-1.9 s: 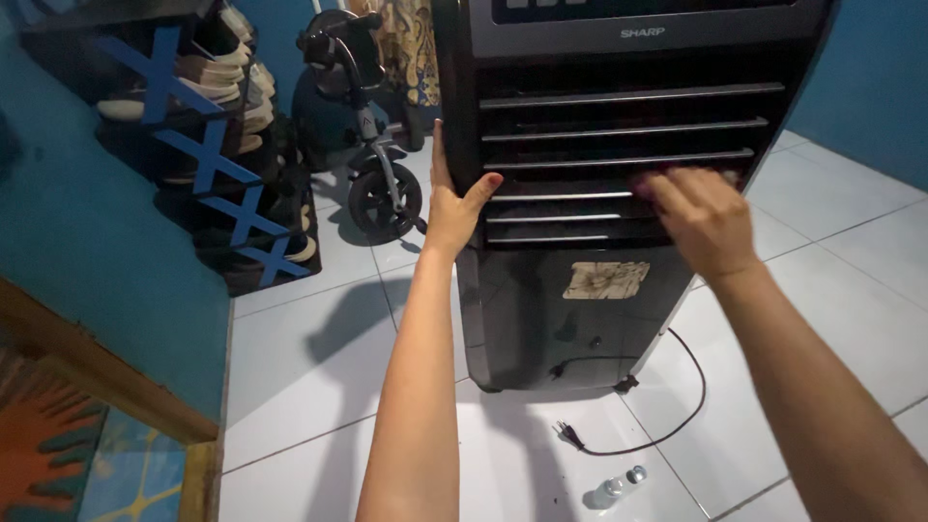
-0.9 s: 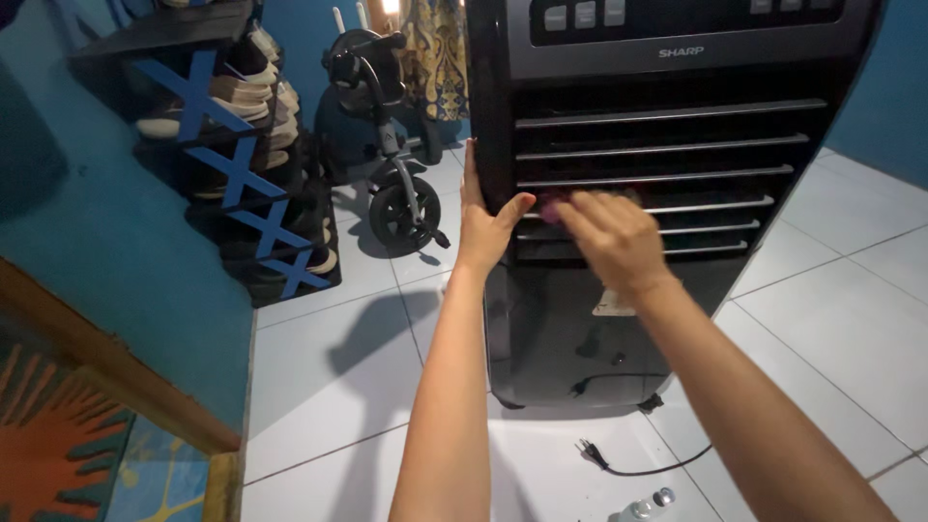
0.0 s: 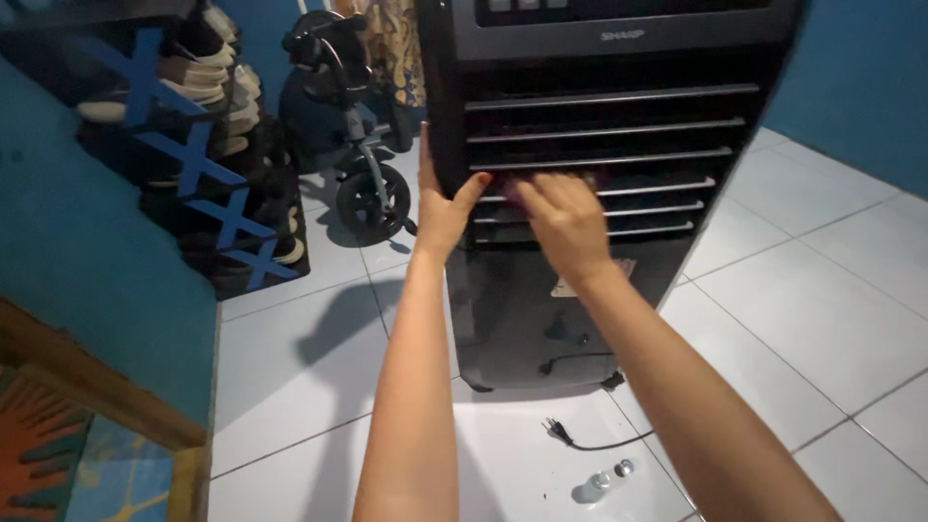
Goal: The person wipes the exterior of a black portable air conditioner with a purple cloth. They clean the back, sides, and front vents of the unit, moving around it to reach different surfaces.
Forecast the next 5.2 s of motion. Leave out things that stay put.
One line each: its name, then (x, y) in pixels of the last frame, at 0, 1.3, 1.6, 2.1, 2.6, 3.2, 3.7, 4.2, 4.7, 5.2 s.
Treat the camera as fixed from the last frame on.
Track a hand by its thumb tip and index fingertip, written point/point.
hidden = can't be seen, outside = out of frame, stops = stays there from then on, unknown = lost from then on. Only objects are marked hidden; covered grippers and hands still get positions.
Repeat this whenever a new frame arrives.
purple cloth: (525, 188) (605, 167) (502, 172) (534, 173) (650, 159) (513, 169) (663, 167) (502, 181) (663, 170) (618, 148)
right hand: (538, 206)/(527, 187) (603, 182)/(599, 158) (509, 179)/(505, 166) (541, 173)/(532, 164) (657, 170)/(653, 160) (524, 182)/(512, 168) (670, 178)/(658, 166) (513, 195)/(500, 177) (667, 184)/(651, 173) (621, 173)/(620, 144)

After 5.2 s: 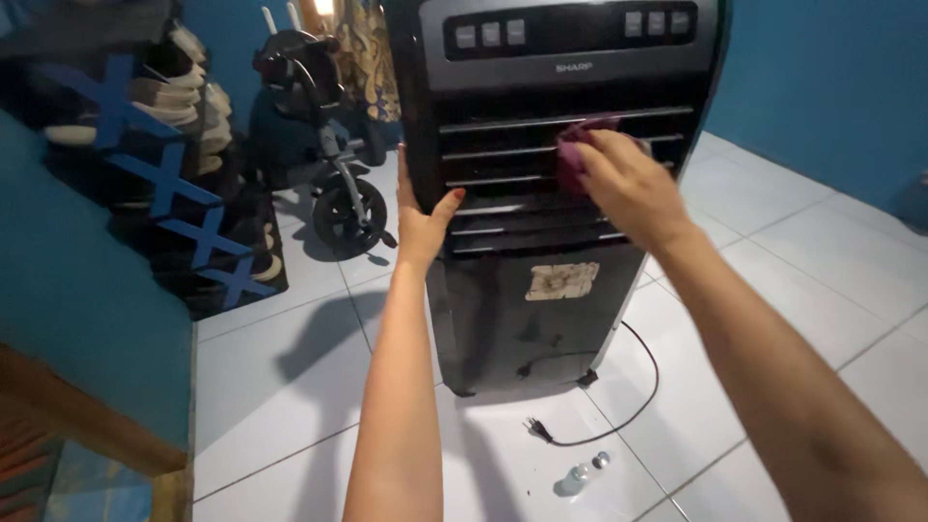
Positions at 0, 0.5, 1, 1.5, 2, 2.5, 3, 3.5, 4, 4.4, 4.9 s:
purple cloth: (579, 151) (455, 150) (569, 139) (651, 148) (613, 104) (514, 146) (543, 124) (644, 120) (632, 146) (539, 147) (553, 122)
right hand: (583, 174)/(580, 147) (464, 166)/(458, 155) (569, 147)/(565, 138) (655, 144)/(657, 129) (609, 113)/(607, 103) (439, 129)/(442, 122) (545, 118)/(541, 111) (651, 106)/(647, 95) (565, 122)/(560, 117) (465, 136)/(463, 128) (556, 119)/(543, 116)

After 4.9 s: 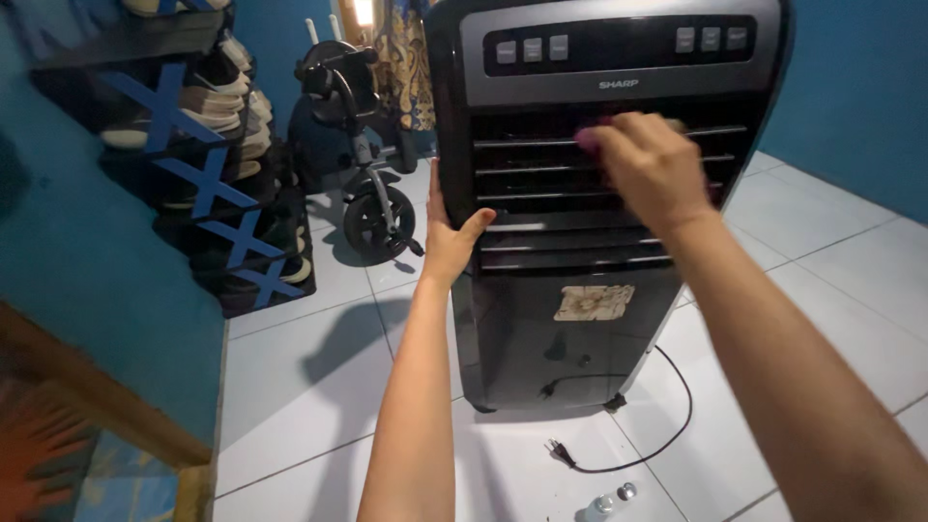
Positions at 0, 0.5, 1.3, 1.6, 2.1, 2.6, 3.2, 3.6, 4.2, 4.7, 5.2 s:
purple cloth: (600, 142) (740, 163) (599, 166) (693, 155) (701, 161) (600, 162) (717, 156) (572, 160) (748, 158) (607, 160) (673, 154)
left hand: (494, 213)/(432, 157) (489, 208)/(429, 160) (571, 180)/(583, 128) (657, 141)/(663, 119) (665, 154)/(666, 154) (560, 147)/(570, 139) (684, 144)/(684, 149) (532, 146)/(544, 133) (724, 135)/(721, 141) (566, 146)/(574, 143) (642, 144)/(640, 150)
right hand: (604, 139)/(590, 135) (668, 132)/(657, 135) (732, 63)/(740, 55) outside (749, 2)/outside outside outside outside outside outside outside

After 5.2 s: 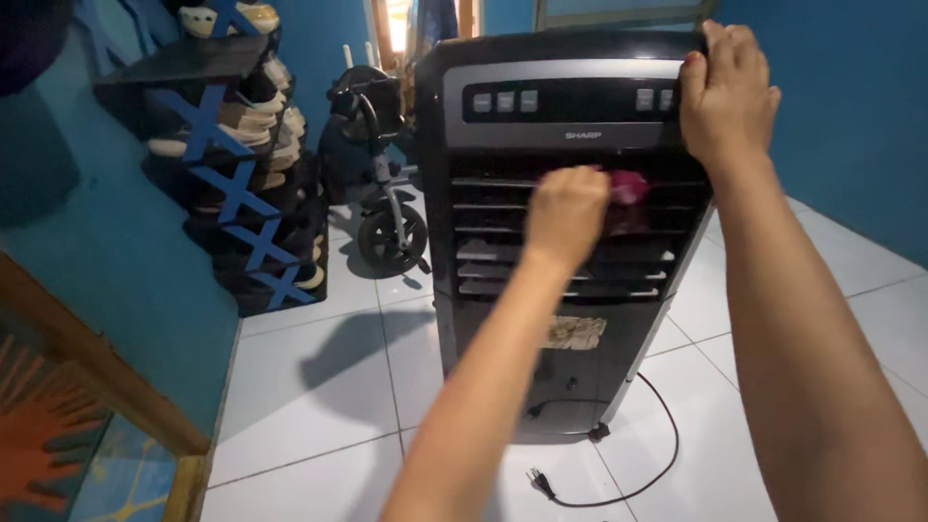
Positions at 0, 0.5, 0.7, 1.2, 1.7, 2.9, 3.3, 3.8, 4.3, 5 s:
purple cloth: (621, 197) (589, 205) (522, 203) (619, 198) (601, 204) (616, 236) (513, 231) (667, 232) (515, 242) (647, 258)
left hand: (592, 186)/(592, 192) (551, 191)/(556, 194) (488, 202)/(494, 183) (618, 241)/(622, 207) (570, 220)/(570, 221) (586, 248)/(582, 249) (490, 246)/(490, 244) (642, 251)/(640, 249) (500, 256)/(501, 247) (622, 276)/(618, 273)
right hand: (692, 58)/(711, 25) (689, 63)/(706, 30) (692, 65)/(708, 32) (693, 62)/(708, 40) (694, 63)/(700, 51) (695, 61)/(701, 54) (696, 67)/(700, 70) (703, 65)/(703, 70) (702, 65)/(700, 80) (702, 67)/(706, 55)

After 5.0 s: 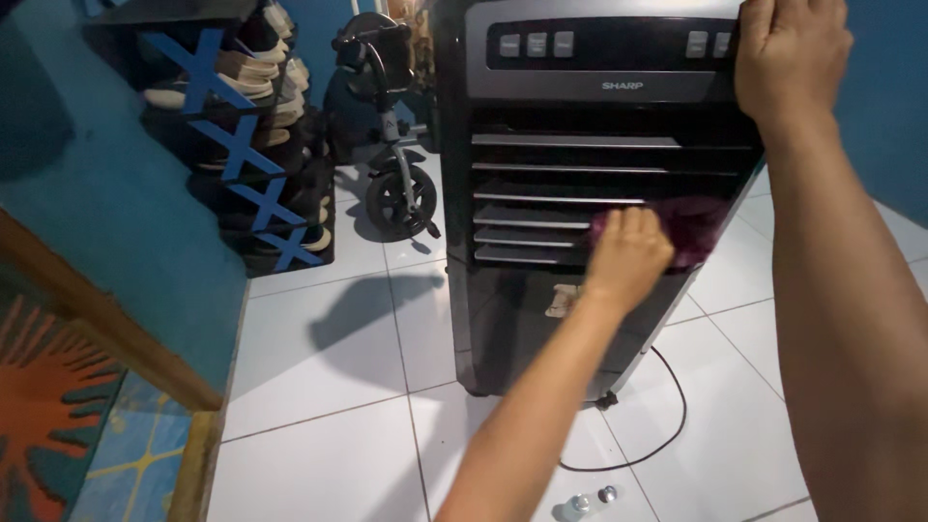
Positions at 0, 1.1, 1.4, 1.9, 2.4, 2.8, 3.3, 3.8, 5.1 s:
purple cloth: (676, 228) (576, 229) (673, 226) (594, 233) (597, 231) (699, 227) (538, 234) (595, 258) (530, 251)
left hand: (647, 247)/(642, 243) (555, 240)/(548, 232) (648, 251)/(636, 229) (575, 237)/(576, 231) (575, 239)/(573, 227) (672, 246)/(663, 228) (517, 238)/(522, 217) (595, 283)/(603, 255) (543, 259)/(529, 233)
right hand: (767, 1)/outside (772, 4)/(767, 37) outside/(761, 23) outside/(761, 28) outside/(768, 12) outside outside (767, 5)/outside outside

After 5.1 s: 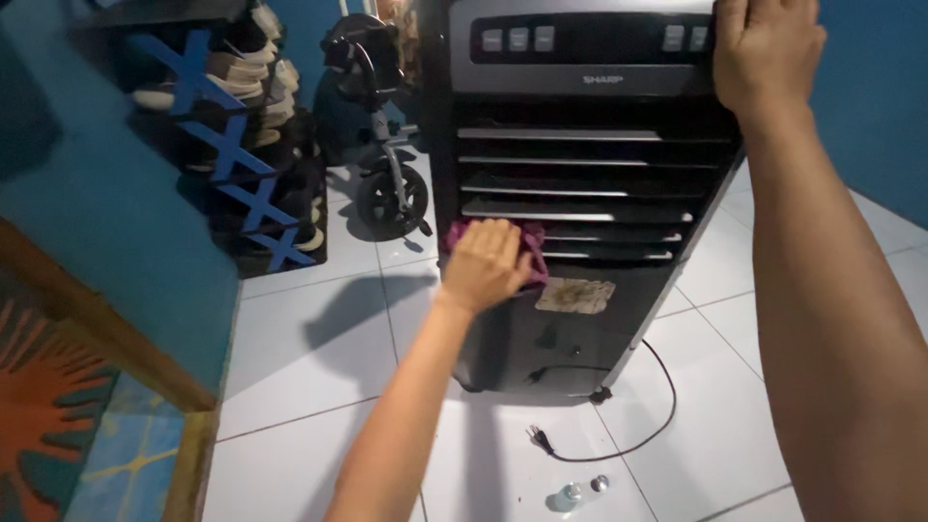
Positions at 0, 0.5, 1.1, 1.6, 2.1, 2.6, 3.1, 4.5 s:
purple cloth: (513, 246) (630, 252) (514, 270) (659, 280) (532, 268) (616, 277) (600, 282) (507, 41)
left hand: (525, 255)/(512, 229) (655, 282)/(638, 232) (531, 303)/(516, 264) (648, 285)/(648, 247) (533, 268)/(522, 248) (604, 279)/(600, 254) (579, 264)/(584, 241) outside
right hand: outside outside outside (739, 0)/outside outside (733, 0)/outside (646, 257)/(647, 233) (492, 100)/(480, 38)

